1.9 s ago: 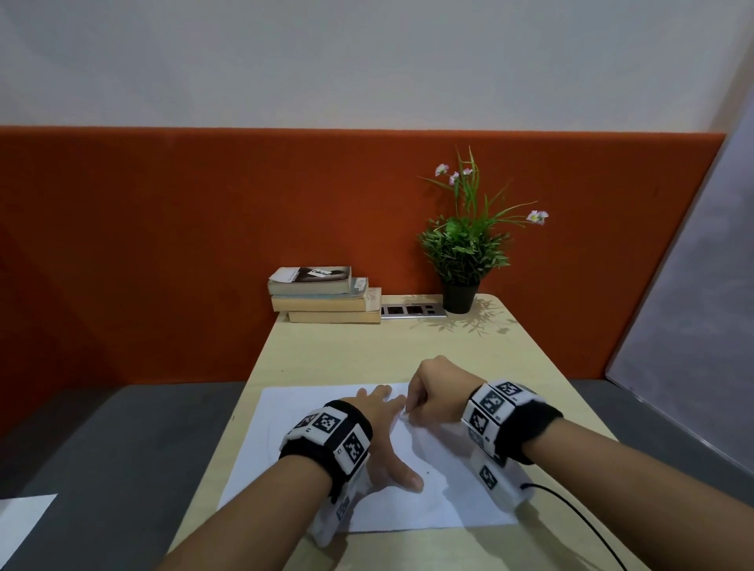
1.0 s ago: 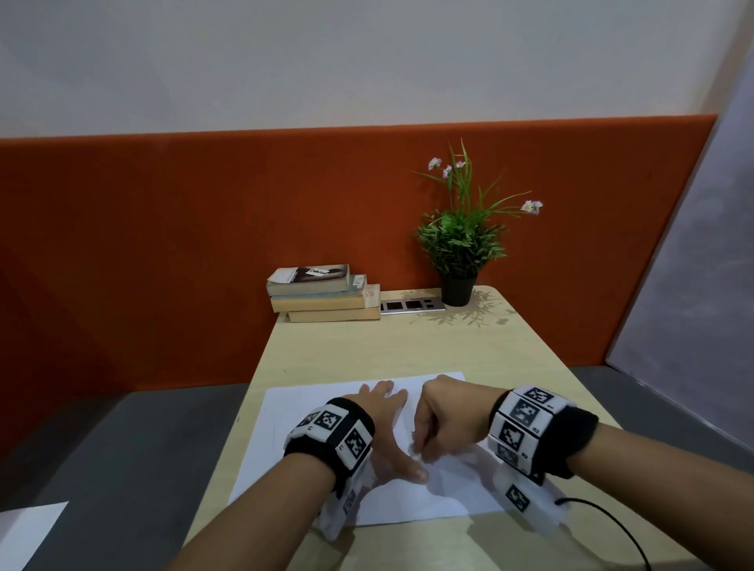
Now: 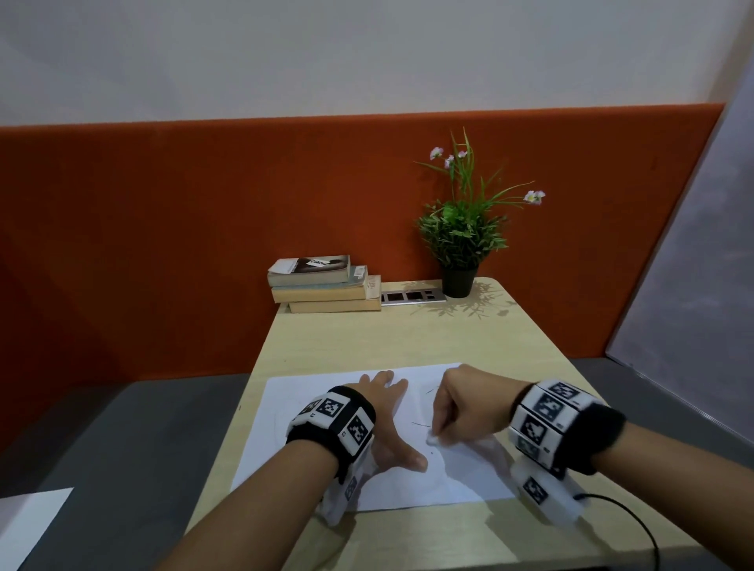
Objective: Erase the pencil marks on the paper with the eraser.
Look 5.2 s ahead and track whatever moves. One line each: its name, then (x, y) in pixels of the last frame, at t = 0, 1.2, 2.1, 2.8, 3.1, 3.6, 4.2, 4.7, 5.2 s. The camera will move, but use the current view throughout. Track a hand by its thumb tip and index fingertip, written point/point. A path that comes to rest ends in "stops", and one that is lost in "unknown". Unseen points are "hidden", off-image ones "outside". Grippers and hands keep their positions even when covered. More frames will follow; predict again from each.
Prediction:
small white eraser: (434, 440) (436, 440) (409, 421) (386, 403) (390, 427) (392, 427) (395, 430) (387, 402) (391, 401)
left hand: (420, 463)/(403, 376) (420, 463)/(403, 374) (390, 457)/(369, 395) (391, 455)/(374, 378) stops
right hand: (432, 437)/(433, 433) (443, 435)/(436, 433) (418, 417)/(415, 420) (394, 399)/(391, 399) (394, 422)/(395, 421) (400, 420)/(398, 420) (400, 427)/(399, 428) (394, 395)/(392, 398) (403, 397)/(397, 399)

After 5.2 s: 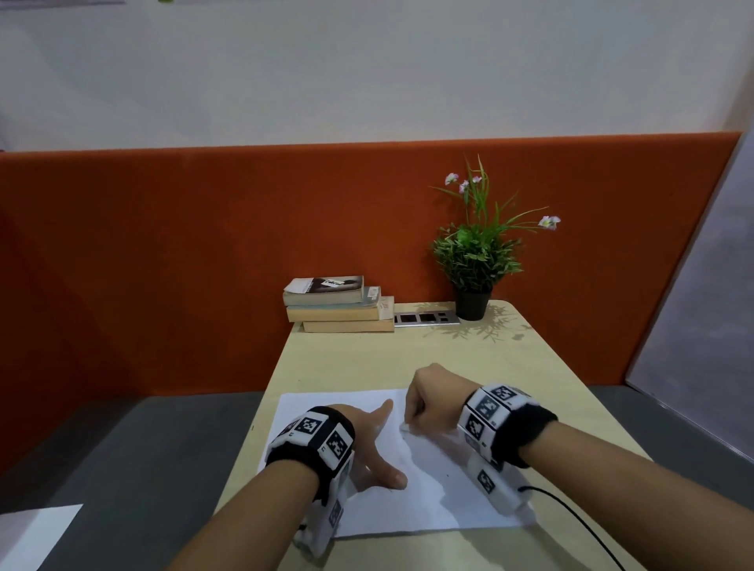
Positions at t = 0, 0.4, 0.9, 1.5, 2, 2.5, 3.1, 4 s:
small white eraser: (405, 427) (427, 467) (439, 472) (415, 466) (399, 455) (393, 448) (398, 461) (392, 429)
left hand: (406, 484)/(388, 397) (406, 486)/(388, 395) (407, 489)/(388, 396) (406, 487)/(388, 396) (405, 485)/(388, 396) (405, 489)/(393, 414) (406, 486)/(389, 397) (406, 485)/(393, 414)
right hand: (418, 424)/(412, 426) (434, 462)/(428, 458) (448, 467)/(439, 466) (419, 464)/(417, 460) (401, 455)/(402, 450) (398, 447)/(396, 443) (405, 459)/(398, 455) (402, 425)/(400, 429)

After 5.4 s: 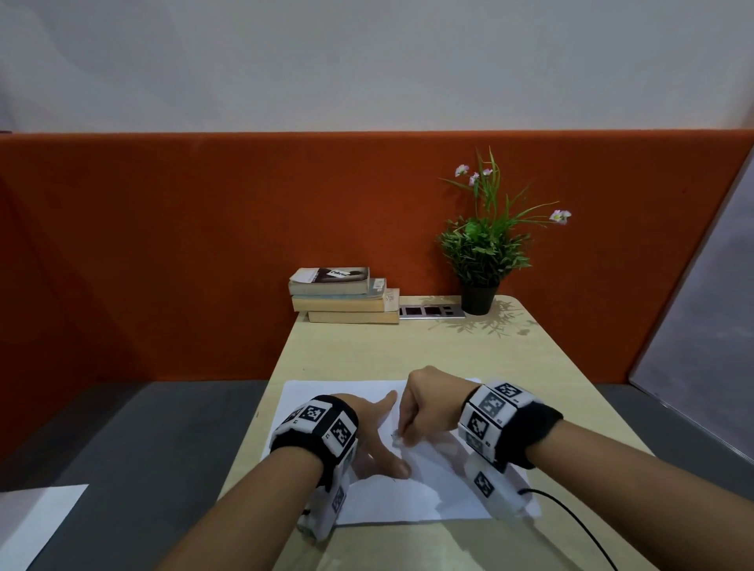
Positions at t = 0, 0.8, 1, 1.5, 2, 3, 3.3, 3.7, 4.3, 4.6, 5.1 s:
small white eraser: (399, 440) (403, 418) (408, 444) (400, 446) (396, 442) (401, 452) (403, 432) (408, 418) (414, 452) (418, 420) (400, 446)
right hand: (407, 438)/(401, 432) (410, 413)/(410, 418) (418, 439)/(411, 435) (411, 442)/(403, 438) (404, 440)/(401, 434) (411, 447)/(404, 445) (410, 426)/(408, 427) (412, 416)/(413, 415) (420, 448)/(420, 448) (424, 419)/(428, 425) (408, 443)/(407, 445)

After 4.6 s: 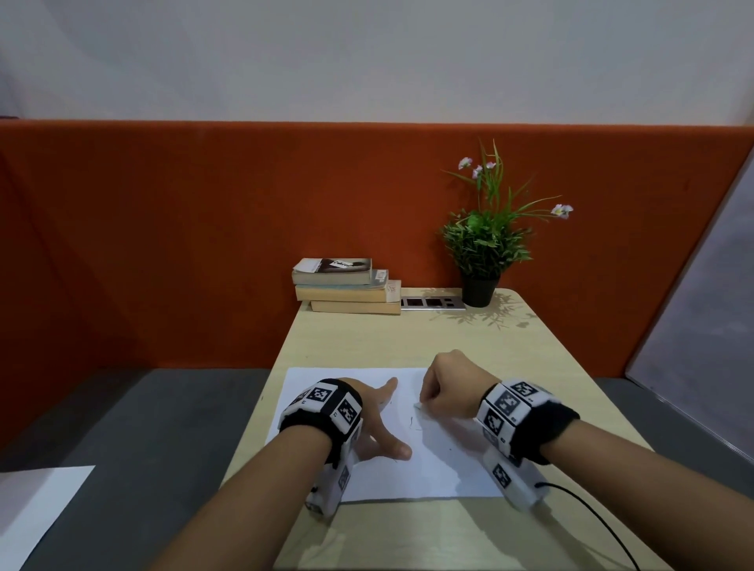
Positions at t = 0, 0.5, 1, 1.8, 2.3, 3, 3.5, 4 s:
small white eraser: (418, 405) (401, 430) (423, 414) (397, 397) (391, 418) (376, 403) stops
left hand: (412, 455)/(392, 372) (411, 454)/(391, 371) (412, 453)/(392, 372) (408, 455)/(395, 384) (372, 452)/(360, 377) stops
right hand: (424, 404)/(427, 410) (408, 427)/(407, 429) (426, 411)/(432, 416) (403, 393)/(405, 399) (398, 414)/(398, 415) (381, 400)/(382, 402) (376, 394)/(377, 396) (379, 396)/(378, 398)

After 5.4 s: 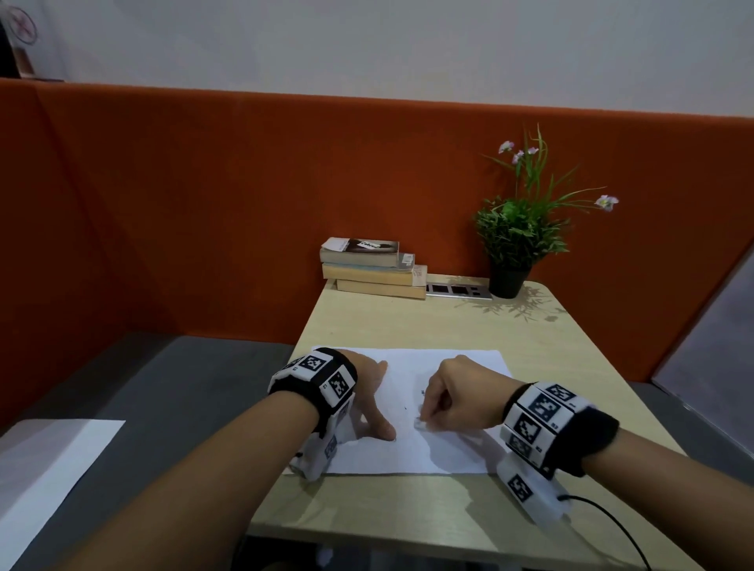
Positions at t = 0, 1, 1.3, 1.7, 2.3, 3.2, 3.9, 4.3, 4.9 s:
small white eraser: (421, 424) (415, 380) (422, 422) (414, 376) (414, 373) (427, 428) (431, 389) (426, 399) (417, 411)
left hand: (397, 434)/(380, 368) (425, 443)/(408, 363) (425, 445)/(408, 362) (424, 444)/(406, 361) (427, 445)/(408, 362) (423, 442)/(407, 357) (426, 444)/(406, 357) (423, 443)/(407, 359) (408, 436)/(387, 368)
right hand: (428, 420)/(423, 420) (427, 375)/(421, 377) (427, 421)/(426, 420) (423, 374)/(419, 377) (419, 370)/(418, 373) (439, 422)/(432, 424) (439, 387)/(445, 392) (435, 397)/(432, 401) (422, 408)/(426, 411)

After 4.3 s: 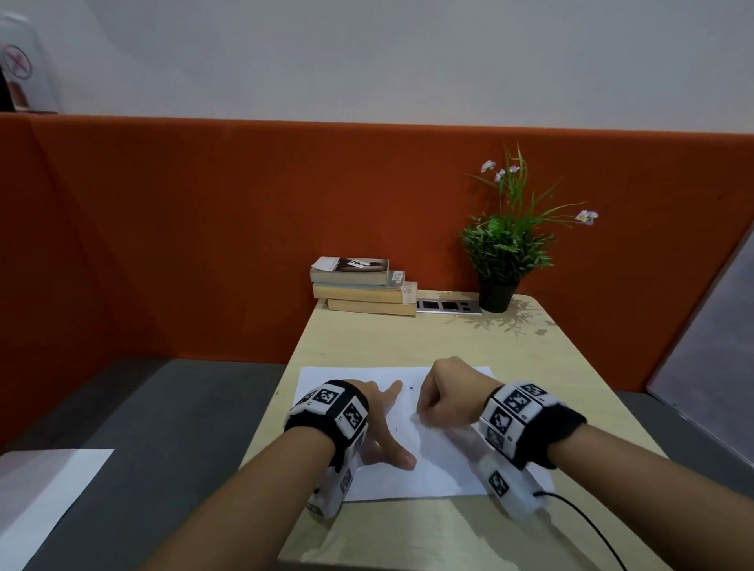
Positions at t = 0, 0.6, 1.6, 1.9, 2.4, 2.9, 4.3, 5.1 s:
small white eraser: (416, 418) (407, 430) (364, 397) (369, 435) (367, 439) (363, 410) (379, 430) (371, 383)
left hand: (413, 464)/(397, 377) (398, 457)/(377, 388) (385, 454)/(359, 379) (386, 461)/(357, 373) (385, 460)/(357, 371) (384, 462)/(360, 386) (385, 462)/(357, 371) (384, 460)/(357, 376)
right hand: (425, 416)/(423, 419) (411, 428)/(417, 431) (365, 394)/(371, 396) (378, 434)/(375, 433) (375, 439)/(371, 436) (373, 405)/(372, 410) (386, 426)/(385, 427) (375, 379)/(376, 381)

